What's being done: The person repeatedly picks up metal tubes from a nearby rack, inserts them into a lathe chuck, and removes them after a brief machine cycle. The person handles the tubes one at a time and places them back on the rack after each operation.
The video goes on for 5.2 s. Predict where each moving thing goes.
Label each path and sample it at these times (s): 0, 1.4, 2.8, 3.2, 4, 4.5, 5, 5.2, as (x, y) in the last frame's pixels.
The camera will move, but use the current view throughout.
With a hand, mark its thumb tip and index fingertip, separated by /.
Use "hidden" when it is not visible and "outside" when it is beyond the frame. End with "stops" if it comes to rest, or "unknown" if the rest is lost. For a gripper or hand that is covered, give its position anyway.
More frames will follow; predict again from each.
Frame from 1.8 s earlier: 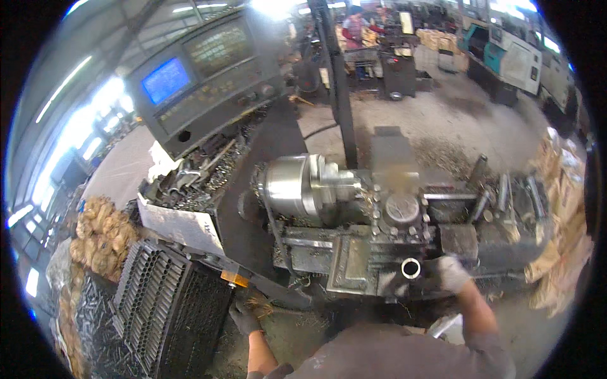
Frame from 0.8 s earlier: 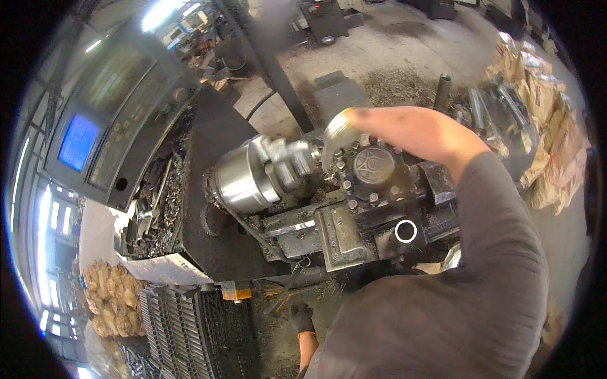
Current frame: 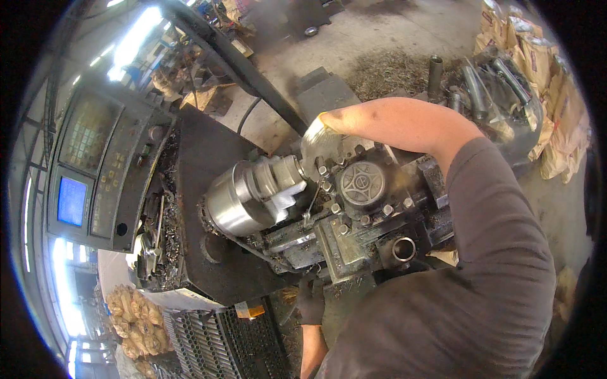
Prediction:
steel tube: (301, 169) (348, 127) hidden hidden hidden hidden hidden hidden
steel tube: (396, 252) (396, 252) (328, 153) (289, 162) (297, 168) (297, 168) hidden hidden
left hand: (318, 281)/(313, 277) (307, 167)/(296, 147) (254, 319)/(255, 306) (255, 318)/(261, 315) (169, 166)/(137, 158) (288, 318)/(251, 310) outside (410, 378)/outside
right hand: (319, 176)/(310, 175) (373, 129)/(378, 119) (361, 150)/(355, 141) (301, 166)/(295, 159) (340, 188)/(314, 181) (283, 356)/(273, 352) outside outside

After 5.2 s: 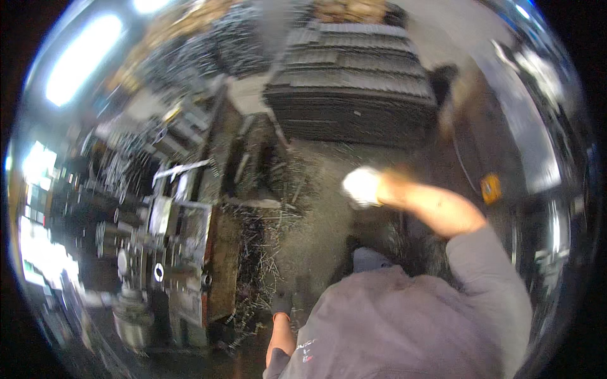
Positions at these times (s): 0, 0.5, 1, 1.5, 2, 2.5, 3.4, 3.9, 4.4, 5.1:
steel tube: hidden (128, 289) (128, 289) (128, 289) (128, 289) (128, 289) (128, 289) (128, 289) (136, 285) (143, 253)
left hand: (290, 293)/(281, 290) (307, 322)/(306, 325) (253, 353)/(257, 350) outside (188, 300)/(185, 301) (199, 325)/(196, 325) (203, 328)/(202, 328) (180, 329)/(174, 325) (123, 306)/(117, 303) (137, 285)/(127, 281)
right hand: (354, 201)/(357, 197) (385, 213)/(385, 214) (301, 196)/(301, 196) (170, 194)/(164, 184) (138, 288)/(143, 279) (136, 274)/(138, 272) (146, 265)/(145, 262) (139, 267)/(141, 269) (143, 273)/(143, 270) (156, 234)/(154, 232)

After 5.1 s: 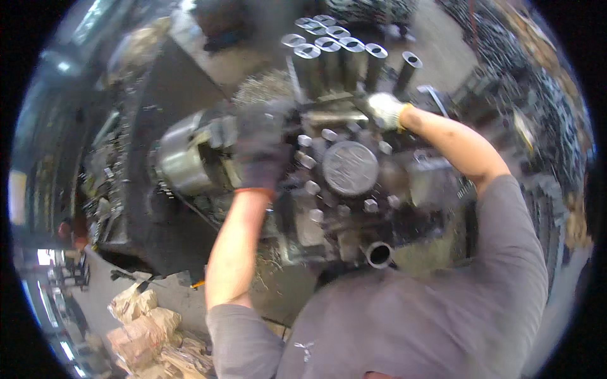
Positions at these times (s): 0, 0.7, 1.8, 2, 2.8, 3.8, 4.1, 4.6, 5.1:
steel tube: (337, 116) (328, 122) (328, 122) (328, 122) (332, 111) (363, 308) (340, 307) outside outside
steel tube: (374, 252) (363, 217) (286, 132) (262, 135) (275, 131) (275, 131) (275, 131) hidden hidden
left hand: (283, 133)/(280, 111) (386, 261)/(367, 184) (191, 293)/(202, 293) (190, 293)/(200, 290) (188, 293)/(194, 294) (363, 303)/(346, 270) (325, 321)/(317, 319) outside (400, 370)/(400, 371)
right hand: (369, 124)/(368, 116) (423, 253)/(398, 202) (305, 141)/(306, 131) (278, 137)/(277, 136) (364, 115)/(364, 105) (357, 318)/(343, 306) (338, 318)/(323, 299) outside outside

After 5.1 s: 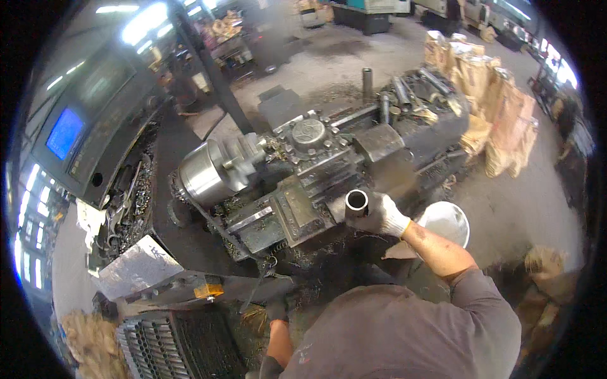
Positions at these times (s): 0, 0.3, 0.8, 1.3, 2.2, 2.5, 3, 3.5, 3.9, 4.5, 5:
steel tube: (260, 144) (260, 144) (260, 144) (260, 144) (277, 141) (375, 91) hidden hidden hidden hidden hidden
steel tube: (357, 208) (345, 197) (344, 198) (344, 198) (344, 198) (344, 198) (344, 198) (279, 128) (280, 143) (266, 148) (261, 144)
left hand: (284, 297)/(281, 290) (222, 313)/(220, 320) (220, 310)/(225, 305) (285, 313)/(285, 313) (266, 148)/(261, 135) (265, 149)/(261, 132) (275, 148)/(265, 127) (272, 260)/(268, 259) (212, 314)/(215, 298) (213, 311)/(218, 303) (212, 308)/(213, 309)
right hand: (349, 220)/(351, 199) (349, 212)/(343, 191) (275, 136)/(277, 132) (304, 91)/(300, 87) (296, 145)/(293, 143) (385, 120)/(385, 106) (390, 187)/(383, 167) (319, 118)/(301, 107) (303, 141)/(303, 137) (286, 158)/(286, 154) (277, 128)/(275, 120)

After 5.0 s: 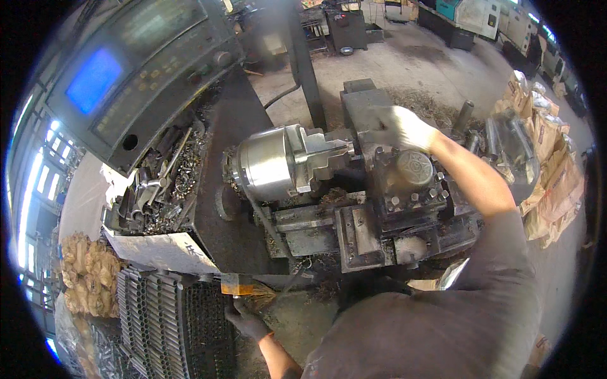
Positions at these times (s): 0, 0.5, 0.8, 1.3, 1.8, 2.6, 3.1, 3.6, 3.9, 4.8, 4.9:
steel tube: hidden hidden hidden hidden hidden hidden hidden hidden hidden (165, 351) (177, 359)
steel tube: hidden hidden hidden hidden hidden hidden hidden hidden hidden (165, 356) (177, 365)
left hand: (233, 301)/(233, 300) (223, 103)/(189, 83) (236, 105)/(204, 85) outside outside outside outside outside outside outside outside
right hand: (374, 143)/(374, 131) (418, 249)/(414, 238) (413, 264)/(408, 255) (337, 323)/(331, 317) (325, 303)/(324, 300) (296, 361)/(296, 361) (304, 376)/(302, 374) (261, 378)/(259, 372) (198, 368)/(191, 357) (175, 352)/(177, 349) (186, 358)/(189, 359)

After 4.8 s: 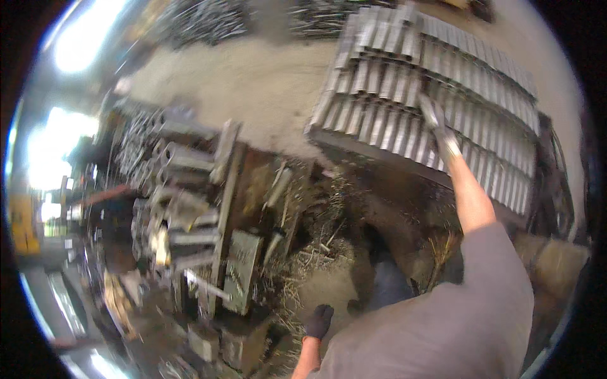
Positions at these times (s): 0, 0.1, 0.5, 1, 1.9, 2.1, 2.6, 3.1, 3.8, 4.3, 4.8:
steel tube: (170, 362) (170, 362) (170, 362) (170, 362) (170, 362) (170, 362) (170, 362) (170, 362) (169, 354) (170, 347) (175, 331)
steel tube: (430, 112) (425, 147) (314, 336) outside outside stops
steel tube: (426, 114) (420, 151) (306, 362) outside outside stops
left hand: (331, 309)/(327, 307) (333, 309)/(332, 308) (296, 352)/(304, 340) outside (213, 374)/(207, 371) (218, 371)/(211, 367) outside outside (181, 361)/(167, 359) (175, 350)/(167, 346) (175, 352)/(166, 348)
right hand: (428, 134)/(431, 138) (426, 169)/(423, 173) (332, 346)/(323, 331) outside (209, 376)/(203, 370) (167, 368)/(153, 362) (159, 337)/(157, 333) (178, 342)/(176, 338) (182, 344)/(181, 340) (181, 336)/(182, 332) (186, 314)/(184, 312)

